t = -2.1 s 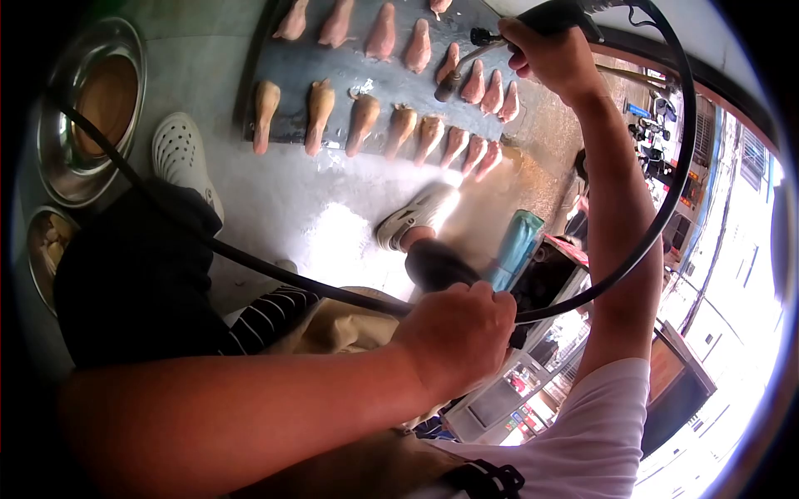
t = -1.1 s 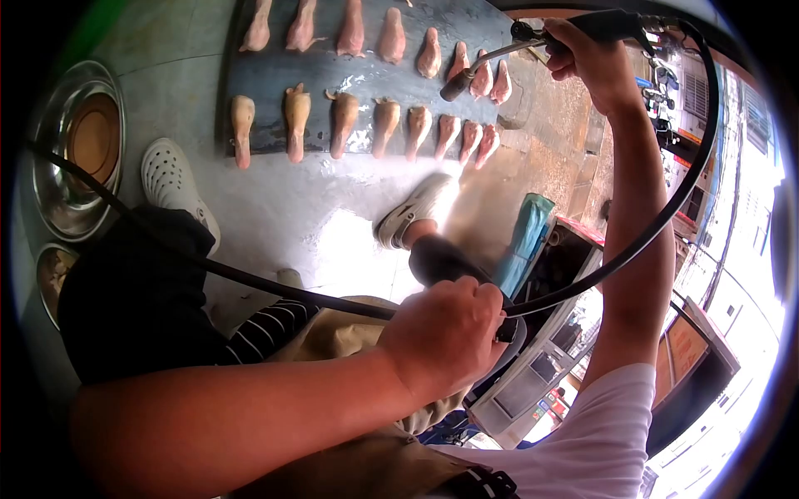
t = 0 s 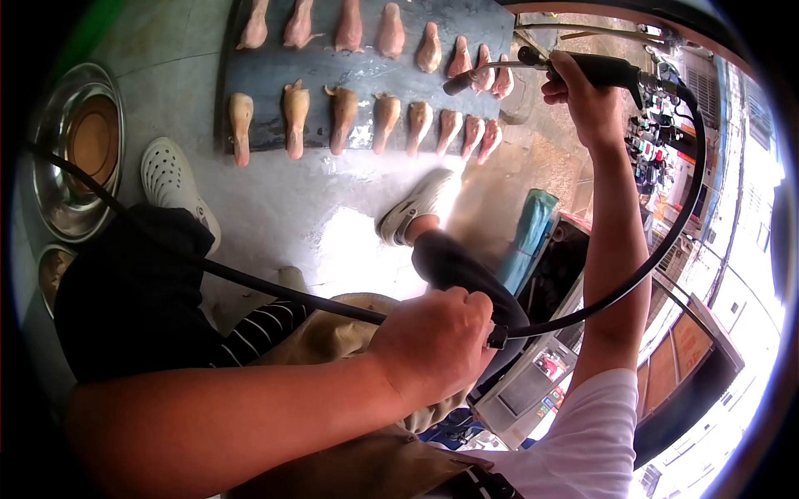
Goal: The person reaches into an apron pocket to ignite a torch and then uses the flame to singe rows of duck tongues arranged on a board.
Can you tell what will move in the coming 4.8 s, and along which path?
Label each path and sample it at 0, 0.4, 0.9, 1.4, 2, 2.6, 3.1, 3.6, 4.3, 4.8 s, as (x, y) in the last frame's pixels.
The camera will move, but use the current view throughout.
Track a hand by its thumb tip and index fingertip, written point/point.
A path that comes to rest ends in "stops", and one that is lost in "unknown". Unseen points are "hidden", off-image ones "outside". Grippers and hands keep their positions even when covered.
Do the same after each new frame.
gas torch with black handle: (582, 67) (589, 78) (589, 93) (577, 112) (546, 206) (502, 294) (498, 289) (499, 284) (457, 283) (448, 280)
black rubber gas hose: (360, 313) (358, 315) (356, 318) (353, 320) (342, 332) (322, 346) (326, 344) (325, 345) (318, 348) (313, 356)
small lighter: (497, 337) (496, 339) (492, 342) (488, 344) (462, 366) (428, 388) hidden hidden hidden (417, 393)
right hand: (554, 56)/(548, 63) (565, 64)/(557, 67) (570, 77)/(559, 78) (559, 97)/(550, 94) (531, 197)/(537, 179) (488, 277)/(504, 262) (483, 273)/(497, 262) (484, 265)/(502, 251) (449, 270)/(461, 252) (434, 265)/(447, 244)

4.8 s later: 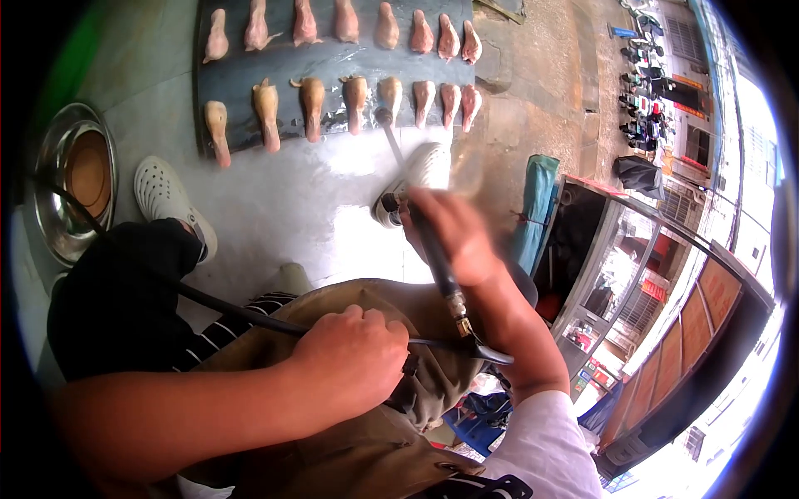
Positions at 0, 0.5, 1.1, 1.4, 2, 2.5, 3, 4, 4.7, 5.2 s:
gas torch with black handle: (423, 228) (461, 215) (458, 212) (452, 208) (454, 199) (452, 204) (454, 200) outside outside outside
black rubber gas hose: (290, 328) (291, 322) (301, 303) (298, 302) (301, 300) (299, 300) (300, 301) (318, 272) (317, 262) (318, 258)
small lighter: (409, 363) (411, 360) (416, 339) (410, 338) (409, 337) (409, 337) (411, 336) (462, 293) (464, 271) (463, 266)
left hand: (388, 362)/(377, 351) (394, 359)/(381, 344) (405, 346)/(393, 324) (401, 345)/(393, 322) (399, 343)/(393, 321) (400, 345)/(394, 323) (402, 343)/(394, 323) (452, 304)/(430, 278) (453, 285)/(429, 259) unknown
right hand: (408, 216)/(412, 187) (443, 195)/(455, 165) (453, 197)/(458, 172) (444, 198)/(446, 167) (458, 188)/(452, 160) (459, 197)/(452, 171) (461, 194)/(457, 165) outside/(457, 2) outside outside

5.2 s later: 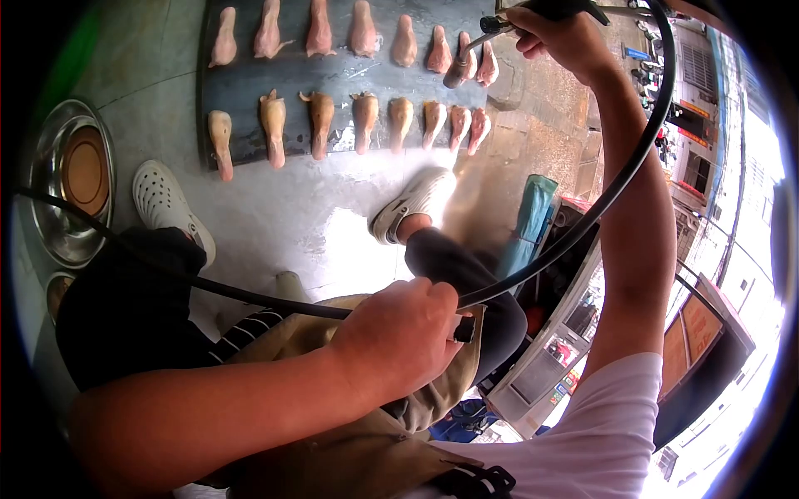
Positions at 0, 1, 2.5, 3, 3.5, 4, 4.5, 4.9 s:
gas torch with black handle: (531, 12) (527, 18) (584, 130) (576, 182) (563, 197) (535, 212) (525, 221) (514, 254)
black rubber gas hose: (329, 313) (332, 307) (323, 317) (321, 322) (317, 332) (304, 335) (301, 342) (301, 343)
small lighter: (459, 331) (458, 321) (435, 336) (426, 341) (419, 350) (415, 358) (415, 370) (412, 376)
right hand: (514, 12)/(520, 27) (509, 17)/(512, 29) (570, 121)/(561, 113) (564, 173)/(563, 159) (549, 186)/(551, 170) (519, 198)/(525, 186) (507, 205)/(517, 192) (500, 239)/(512, 224)

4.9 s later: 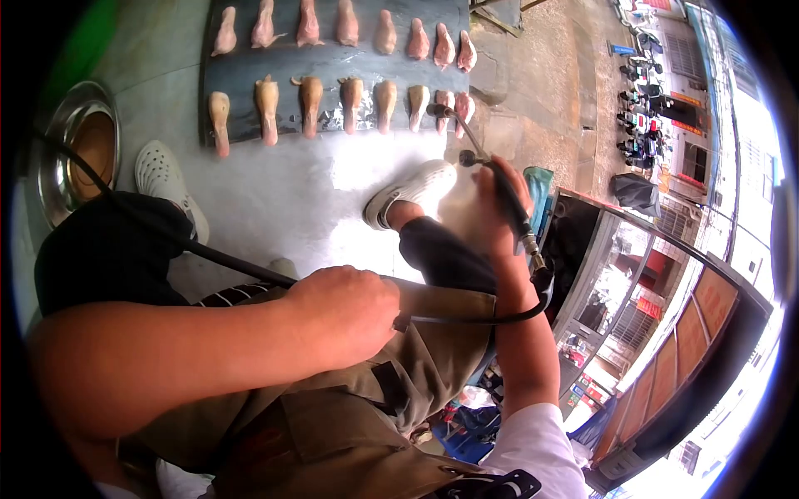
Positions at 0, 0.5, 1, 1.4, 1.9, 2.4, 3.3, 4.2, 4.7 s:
gas torch with black handle: (502, 187) (507, 203) (475, 219) (516, 125) (492, 14) (479, 23) (459, 180) stops
black rubber gas hose: (275, 278) (274, 271) (270, 289) (292, 276) (337, 240) (337, 253) (332, 270) (332, 270) (336, 250)
small lighter: (401, 322) (391, 311) (377, 317) (396, 317) (474, 278) (471, 292) hidden hidden hidden
left hand: (386, 328)/(365, 318) (379, 320)/(361, 302) (378, 322)/(354, 310) (391, 325)/(375, 305) (462, 278)/(444, 266) (446, 285)/(436, 276) (440, 308)/(415, 303) (421, 305)/(415, 300) unknown
right hand: (484, 172)/(494, 157) (492, 187)/(500, 176) (462, 204)/(472, 184) (495, 113)/(503, 102) (467, 16)/(471, 27) (454, 31)/(462, 34) (464, 181)/(447, 148) (463, 180)/(450, 151) (461, 176)/(446, 146)

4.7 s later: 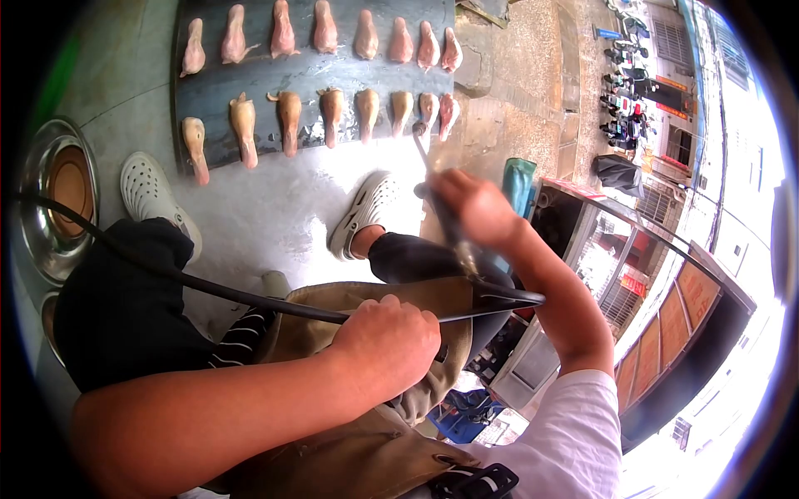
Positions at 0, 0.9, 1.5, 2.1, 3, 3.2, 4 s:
gas torch with black handle: (443, 210) (524, 34) (507, 7) outside outside (505, 3) (549, 107)
black rubber gas hose: (332, 302) (338, 270) (335, 250) (338, 226) (340, 217) (337, 219) (314, 259)
small lighter: hidden (454, 307) (455, 282) (459, 255) (458, 241) (456, 243) (433, 288)
right hand: (446, 208)/(432, 179) (503, 34)/(502, 38) (491, 9)/(493, 20) (487, 2)/(491, 13) (487, 1)/(492, 11) (487, 6)/(490, 15) (534, 98)/(530, 95)

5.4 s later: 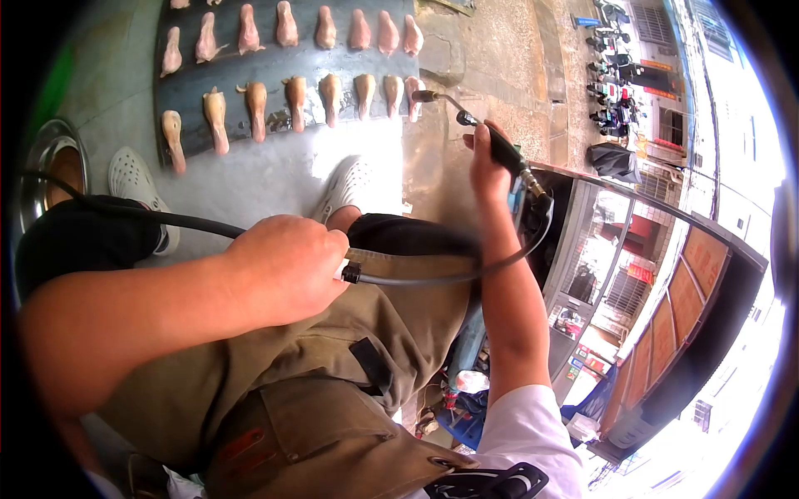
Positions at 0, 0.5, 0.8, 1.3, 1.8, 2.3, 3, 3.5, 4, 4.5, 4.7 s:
gas torch with black handle: (497, 143) (489, 147) (485, 150) (486, 146) (426, 168) (422, 168) (430, 165) (442, 132) (485, 61) outside outside
black rubber gas hose: (227, 231) (230, 228) (233, 224) (236, 221) (231, 222) (232, 218) (233, 216) (233, 206) (249, 168) (267, 112) (266, 108)
small lighter: (347, 271) (347, 270) (351, 267) (351, 260) (343, 260) (344, 256) (343, 256) (345, 241) (351, 196) (355, 136) (352, 130)
left hand: (337, 278)/(317, 266) (339, 277)/(318, 263) (340, 275)/(321, 260) (341, 268)/(324, 253) (339, 269)/(321, 250) (352, 260)/(323, 252) (354, 258)/(323, 249) (351, 243)/(323, 236) (355, 195)/(330, 196) (368, 131)/(340, 129) (365, 127)/(337, 124)
right hand: (481, 127)/(484, 121) (472, 133)/(479, 125) (466, 137)/(475, 129) (467, 132)/(478, 123) (427, 166)/(424, 141) (427, 167)/(424, 146) (431, 165)/(431, 144) (444, 129)/(438, 110) (462, 56)/(464, 58) outside/(469, 3) outside

